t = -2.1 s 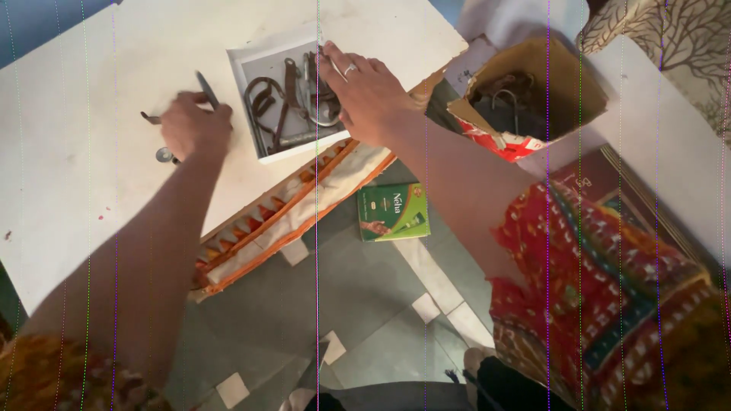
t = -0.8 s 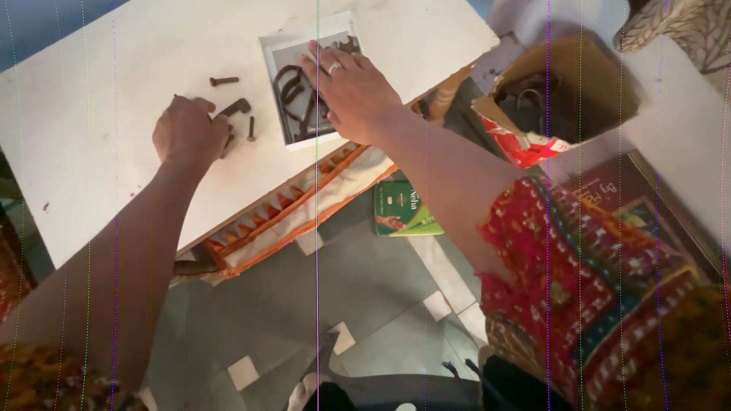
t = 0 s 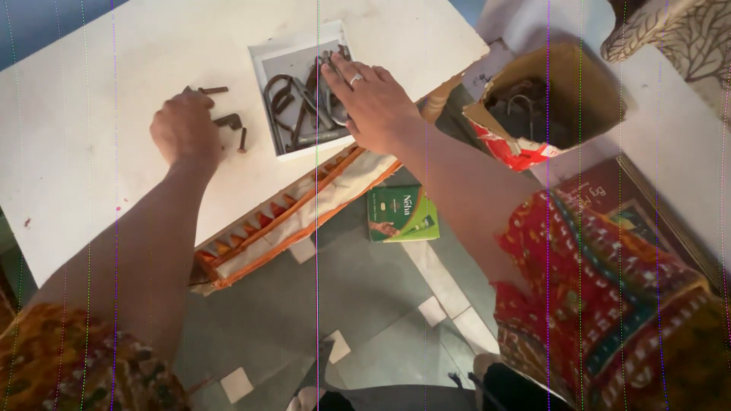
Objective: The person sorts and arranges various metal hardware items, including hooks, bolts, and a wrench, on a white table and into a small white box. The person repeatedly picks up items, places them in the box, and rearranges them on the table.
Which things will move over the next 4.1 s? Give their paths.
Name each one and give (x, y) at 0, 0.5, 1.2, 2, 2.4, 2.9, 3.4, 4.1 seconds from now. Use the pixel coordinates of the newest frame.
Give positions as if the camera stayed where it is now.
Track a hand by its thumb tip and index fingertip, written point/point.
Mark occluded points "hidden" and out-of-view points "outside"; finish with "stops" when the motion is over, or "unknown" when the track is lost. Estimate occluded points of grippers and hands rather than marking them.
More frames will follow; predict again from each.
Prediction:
flat rusty metal lever: (188, 91) (230, 51) (327, 56) (334, 74) (320, 86) (308, 101) (322, 118) (331, 121)
left hand: (199, 112)/(208, 105) (241, 53)/(233, 40) (315, 39)/(318, 42) (317, 79)/(319, 69) (292, 98)/(292, 89) (290, 102)/(290, 93) (311, 121)/(312, 112) (302, 127)/(314, 117)
right hand: (353, 123)/(329, 66) (345, 101)/(330, 36) (350, 82)/(351, 60) (370, 72)/(375, 55) (380, 75)/(387, 41) (368, 81)/(372, 46) (356, 97)/(356, 57) (357, 109)/(350, 67)

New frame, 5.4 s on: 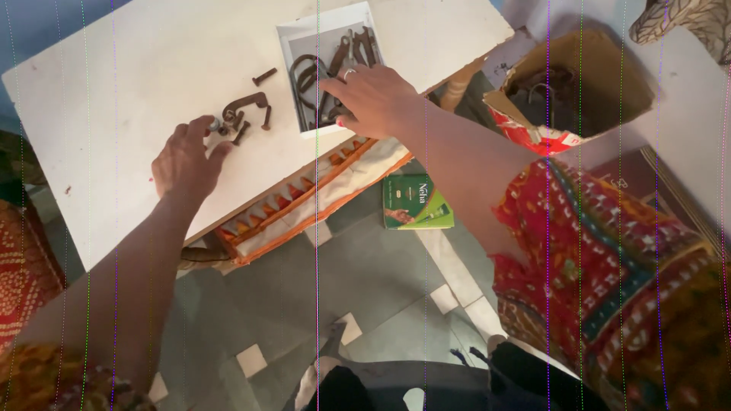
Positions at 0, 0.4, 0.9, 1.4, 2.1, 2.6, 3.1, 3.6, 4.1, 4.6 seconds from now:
left hand: (228, 147)/(210, 123) (234, 134)/(215, 127) (219, 101)/(210, 94) (282, 82)/(280, 74) (209, 122)/(211, 115) (276, 126)/(278, 116) (260, 131)/(257, 123) (259, 131)/(250, 123) (323, 94)/(318, 86) (224, 99)/(220, 96)
right hand: (342, 121)/(327, 82) (351, 121)/(336, 80) (367, 115)/(352, 74) (377, 112)/(365, 72) (346, 118)/(331, 76) (348, 122)/(335, 81) (364, 117)/(351, 78) (370, 112)/(357, 72) (372, 115)/(363, 79) (368, 116)/(357, 77)

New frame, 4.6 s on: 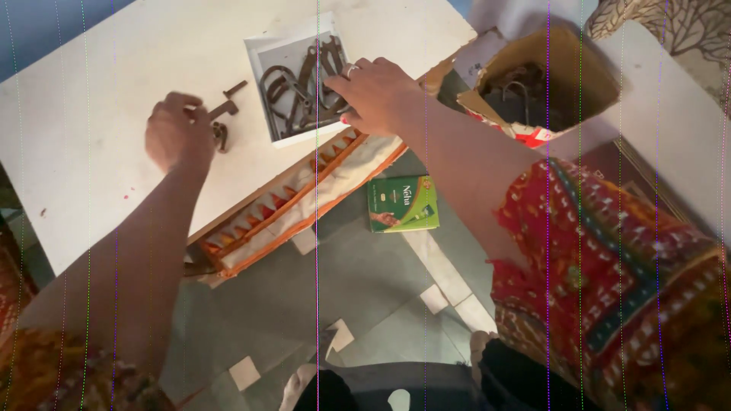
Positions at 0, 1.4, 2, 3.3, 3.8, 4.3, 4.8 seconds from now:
small rusty bolt: (216, 128) (216, 128) (216, 128) (216, 128) (236, 98) (258, 67) hidden
left hand: (201, 108)/(197, 105) (238, 137)/(235, 134) (314, 94)/(303, 88) (218, 135)/(191, 120) (230, 126)/(210, 128) (268, 69)/(254, 74) (314, 90)/(298, 87)
right hand: (348, 119)/(335, 80) (341, 123)/(328, 87) (349, 126)/(340, 90) (327, 133)/(311, 99) (332, 134)/(316, 99) (340, 129)/(325, 94) (353, 133)/(333, 96)

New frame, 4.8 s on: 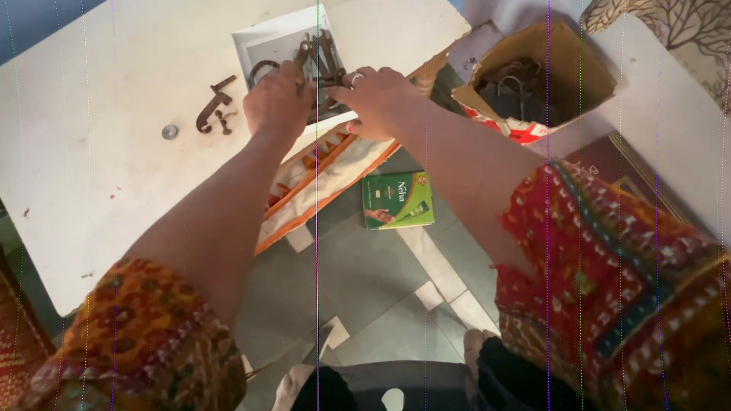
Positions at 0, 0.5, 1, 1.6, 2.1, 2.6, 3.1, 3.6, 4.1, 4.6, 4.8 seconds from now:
rusty hook-shaped latch: (210, 108) (210, 108) (218, 100) (217, 105) (211, 117) (183, 71) (269, 13) (292, 40) stops
left hand: (312, 85)/(295, 81) (194, 114)/(179, 111) (229, 125)/(209, 117) (227, 134)/(215, 125) (220, 135)/(185, 134) (197, 88)/(190, 97) (260, 31)/(260, 40) (233, 58)/(239, 48) (189, 104)/(181, 103) (239, 126)/(235, 116) (234, 129)/(229, 120)
right hand: (352, 129)/(332, 90) (333, 122)/(309, 83) (329, 126)/(302, 87) (336, 124)/(313, 83) (343, 121)/(320, 80) (346, 118)/(324, 78) (348, 122)/(330, 85) (347, 123)/(329, 85) (335, 122)/(311, 84) (327, 133)/(306, 95) (330, 133)/(311, 93)

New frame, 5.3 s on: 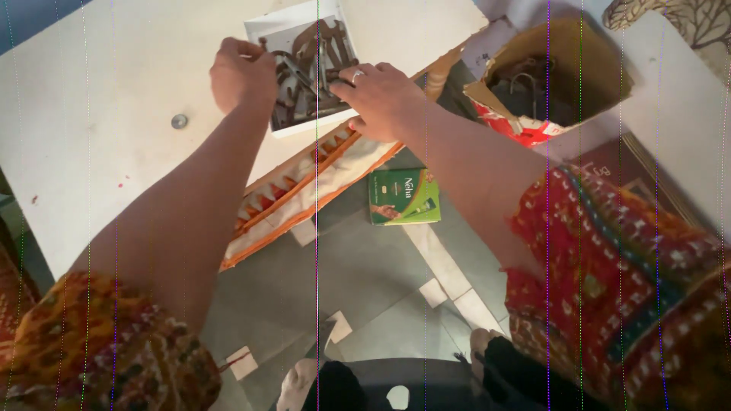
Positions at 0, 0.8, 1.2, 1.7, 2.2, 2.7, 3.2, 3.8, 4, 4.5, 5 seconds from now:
round silver washer: (179, 121) (179, 121) (179, 121) (200, 109) (223, 95) (247, 81) hidden hidden hidden hidden hidden
left hand: (267, 58)/(256, 54) (214, 72)/(207, 54) (195, 126)/(173, 114) (217, 135)/(214, 123) (215, 133)/(209, 126) (256, 89)/(254, 81) (300, 74)/(301, 63) (297, 75)/(298, 61) (298, 74)/(299, 61) (303, 78)/(304, 71) (276, 68)/(275, 65)
right hand: (355, 125)/(337, 85) (356, 128)/(341, 83) (354, 129)/(342, 78) (351, 128)/(333, 89) (355, 139)/(327, 88) (351, 142)/(328, 81) (345, 147)/(326, 78) (368, 139)/(345, 91) (365, 132)/(340, 78) (367, 130)/(345, 77) (373, 117)/(350, 72)

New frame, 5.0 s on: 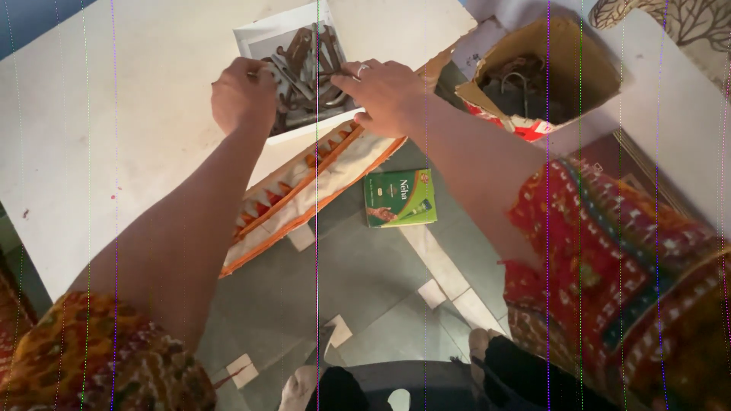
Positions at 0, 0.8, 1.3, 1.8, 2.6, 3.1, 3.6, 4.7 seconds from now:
long rusty bolt: (228, 81) (228, 81) (228, 81) (228, 81) (228, 81) (228, 81) (240, 74) (274, 68)
left hand: (264, 73)/(264, 70) (244, 55)/(244, 38) (298, 94)/(303, 89) (335, 110)/(316, 96) (299, 95)/(300, 84) (230, 80)/(223, 68) (249, 96)/(237, 77) (283, 75)/(261, 60)
right hand: (361, 118)/(337, 75) (363, 126)/(345, 83) (360, 129)/(346, 84) (362, 132)/(345, 88) (365, 131)/(346, 81) (357, 131)/(340, 79) (351, 136)/(340, 85) (362, 127)/(349, 62)

